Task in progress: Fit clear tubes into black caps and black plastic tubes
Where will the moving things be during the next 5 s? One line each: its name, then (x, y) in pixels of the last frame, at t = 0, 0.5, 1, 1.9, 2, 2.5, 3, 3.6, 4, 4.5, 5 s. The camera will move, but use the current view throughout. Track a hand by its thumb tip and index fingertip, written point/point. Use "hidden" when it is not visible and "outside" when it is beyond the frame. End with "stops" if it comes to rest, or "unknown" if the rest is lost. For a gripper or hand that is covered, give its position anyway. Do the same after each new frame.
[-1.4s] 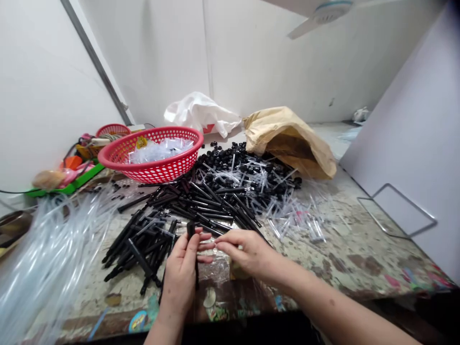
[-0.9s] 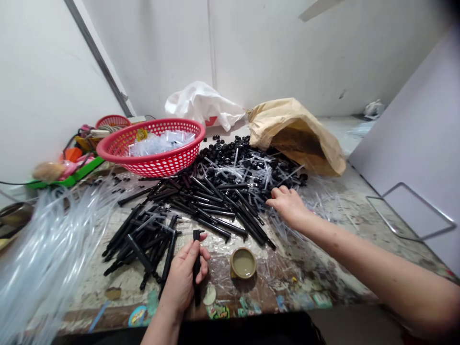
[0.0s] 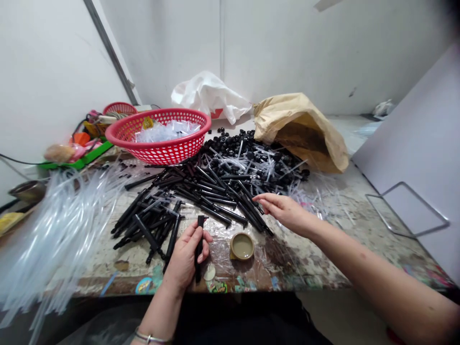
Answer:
black plastic tube: (199, 247) (200, 248) (202, 248) (197, 249) (197, 249) (196, 248) (195, 248) (198, 248) (184, 250) hidden hidden
short clear tube: (257, 202) (268, 201) (245, 236) (215, 220) (211, 218) (209, 218) (207, 219) (209, 222) (197, 218) hidden hidden
bunch of black tubes with clear tubes fitted: (147, 222) (147, 222) (147, 222) (147, 222) (147, 222) (147, 222) (147, 222) (147, 222) (147, 222) (150, 224) (150, 210)
left hand: (205, 228)/(208, 222) (205, 229)/(208, 223) (206, 229)/(210, 224) (199, 228)/(201, 214) (198, 228)/(201, 215) (196, 229)/(201, 216) (197, 229)/(201, 216) (201, 230)/(206, 217) (180, 232)/(181, 218) (144, 220)/(145, 210) (145, 196)/(143, 190)
right hand: (263, 201)/(255, 202) (272, 201)/(265, 201) (259, 233)/(246, 237) (222, 219)/(220, 222) (218, 217)/(217, 220) (215, 218)/(214, 221) (213, 217)/(213, 221) (211, 223)/(214, 232) (208, 221)/(206, 207) (170, 272)/(162, 260) (164, 236)/(159, 232)

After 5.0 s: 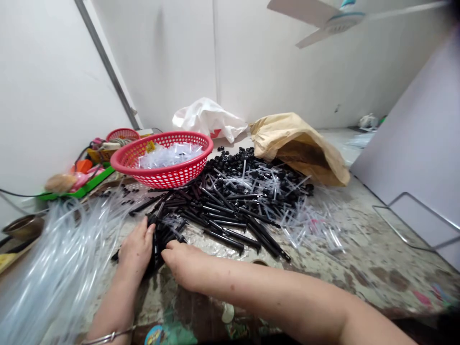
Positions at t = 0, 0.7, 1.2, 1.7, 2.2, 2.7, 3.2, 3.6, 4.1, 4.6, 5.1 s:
black plastic tube: hidden (234, 218) (213, 275) (216, 284) (218, 284) (220, 287) (221, 293) (222, 296) (224, 298) (185, 279) (187, 253)
short clear tube: hidden hidden hidden (276, 203) (267, 267) (258, 255) (235, 254) (236, 258) (236, 267) (198, 256) (202, 248)
left hand: (152, 224)/(148, 217) (216, 239)/(204, 218) (223, 252)/(219, 245) (222, 258)/(222, 252) (227, 262)/(228, 253) (225, 263)/(230, 257) (224, 272)/(227, 254) (224, 275)/(229, 257) (228, 283)/(232, 264) (191, 269)/(197, 268) (187, 241)/(179, 228)
right hand: (174, 271)/(168, 265) (248, 227)/(242, 223) (291, 218)/(282, 218) (279, 202)/(274, 204) (273, 263)/(272, 267) (266, 253)/(264, 258) (244, 255)/(241, 261) (244, 260)/(241, 266) (242, 270)/(247, 286) (225, 244)/(227, 247) (239, 207)/(235, 212)

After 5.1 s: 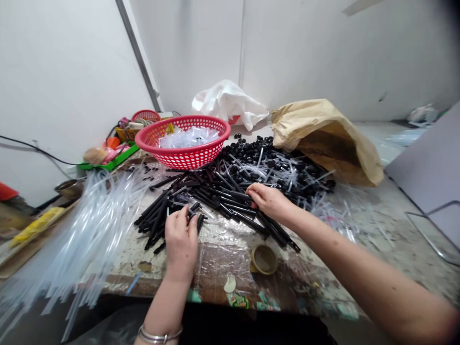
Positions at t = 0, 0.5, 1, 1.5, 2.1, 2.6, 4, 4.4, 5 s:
black plastic tube: (197, 228) (194, 241) stops
black plastic tube: (236, 195) (222, 227) (224, 241) (229, 254) (232, 260) (232, 262) (223, 264) (223, 265) (220, 273)
short clear tube: hidden (292, 221) (293, 208) (271, 257) (251, 236) (248, 237) (239, 240) (238, 241) (231, 254)
left hand: (197, 216)/(191, 204) (231, 229)/(221, 207) (230, 237)/(229, 227) (235, 244)/(233, 233) (237, 248)/(235, 234) (238, 250)/(238, 237) (228, 254)/(234, 255) (229, 256)/(234, 248) (223, 270)/(232, 255)
right hand: (249, 192)/(246, 197) (295, 224)/(291, 227) (297, 212)/(290, 210) (279, 254)/(283, 262) (263, 238)/(257, 238) (256, 239)/(250, 244) (247, 242)/(244, 255) (246, 244)/(243, 256) (232, 256)/(231, 257)

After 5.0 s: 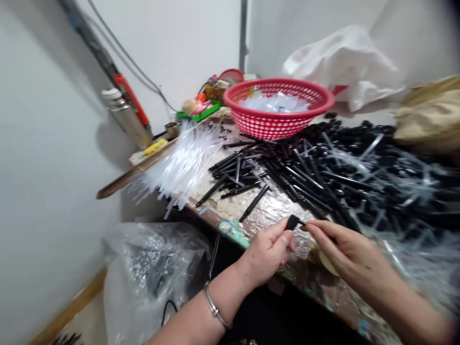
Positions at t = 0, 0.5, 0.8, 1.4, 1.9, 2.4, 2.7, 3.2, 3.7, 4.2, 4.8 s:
black plastic tube: (254, 203) (254, 203) (254, 203) (267, 187) hidden hidden hidden hidden hidden hidden hidden
black plastic tube: hidden hidden hidden hidden hidden (291, 164) (307, 170) (293, 203) (283, 221) (284, 227) (287, 230)
short clear tube: hidden hidden hidden hidden hidden hidden hidden hidden (394, 225) (425, 191) (342, 246)
bunch of black tubes with clear tubes fitted: (236, 175) (236, 175) (236, 175) (232, 174) (230, 161) stops
left hand: (293, 233)/(302, 227) (249, 188)/(250, 176) (250, 172)/(246, 163) (213, 192)/(214, 175) (221, 161)/(225, 155) (246, 168)/(246, 157) (279, 179)/(275, 173) (317, 185)/(306, 173) (306, 214)/(299, 200) (305, 216)/(303, 201) (307, 218)/(304, 211)
right hand: (308, 227)/(299, 228) (304, 268)/(291, 257) (315, 237)/(303, 240) (251, 205)/(243, 201) (251, 187)/(241, 176) (300, 168)/(297, 172) (334, 179)/(323, 188) (367, 234)/(345, 236) (402, 235)/(390, 232) (433, 191)/(415, 192) (349, 249)/(351, 258)

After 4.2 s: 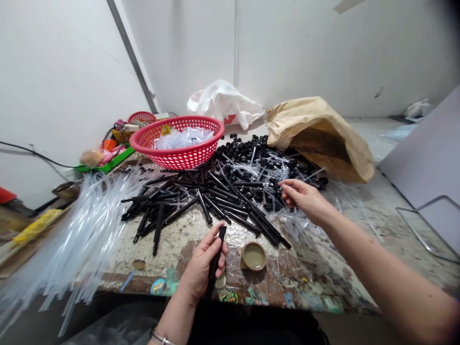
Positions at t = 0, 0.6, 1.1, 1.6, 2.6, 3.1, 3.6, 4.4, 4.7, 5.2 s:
black plastic tube: (216, 255) (219, 257) (220, 255) (220, 257) (160, 229) (145, 236) stops
short clear tube: (281, 185) (257, 249) (237, 233) (233, 237) (176, 209) hidden hidden hidden hidden hidden
black plastic tube: hidden hidden hidden hidden hidden (208, 192) (206, 236) (211, 250) stops
short clear tube: hidden hidden hidden hidden hidden hidden (288, 213) (256, 231) (254, 249) (232, 224)
left hand: (222, 239)/(223, 223) (224, 240)/(225, 232) (225, 243)/(228, 231) (227, 249)/(228, 232) (166, 222)/(168, 214) (183, 195)/(166, 174) (211, 225)/(203, 207) (217, 233)/(217, 219) (217, 234)/(218, 221) (213, 233)/(216, 219)
right hand: (282, 185)/(280, 186) (261, 249)/(265, 255) (247, 236)/(243, 239) (241, 241)/(237, 246) (205, 220)/(208, 218) (223, 200)/(219, 197) (291, 214)/(287, 215) (263, 228)/(256, 230) (258, 250)/(261, 254) (240, 224)/(238, 229)

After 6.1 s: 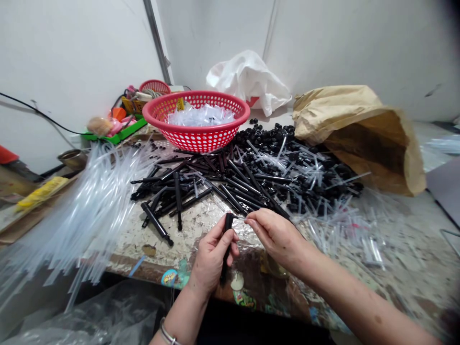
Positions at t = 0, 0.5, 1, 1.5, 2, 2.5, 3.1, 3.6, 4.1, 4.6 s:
black plastic tube: (226, 246) (229, 242) (202, 216) (189, 198) (188, 217) stops
short clear tube: (241, 218) (241, 221) (222, 198) hidden hidden hidden hidden hidden hidden hidden
black plastic tube: hidden hidden hidden (280, 163) (259, 231) (233, 247) (233, 256) (241, 261) (244, 264) (243, 264)
short clear tube: hidden hidden hidden hidden hidden (306, 214) (283, 253) (278, 237) (265, 238) (266, 235)
left hand: (233, 231)/(230, 214) (236, 234)/(235, 215) (210, 214)/(199, 199) (198, 195)/(189, 180) (254, 211)/(242, 196) (240, 222)/(234, 210) (242, 235)/(240, 223) (251, 240)/(254, 231) (254, 247)/(253, 225) (251, 248)/(250, 224)
right hand: (249, 221)/(246, 227) (246, 222)/(247, 232) (275, 182)/(269, 179) (289, 167)/(287, 166) (263, 254)/(252, 237) (311, 211)/(310, 213) (291, 250)/(289, 255) (288, 241)/(284, 245) (275, 242)/(273, 246) (277, 243)/(271, 244)

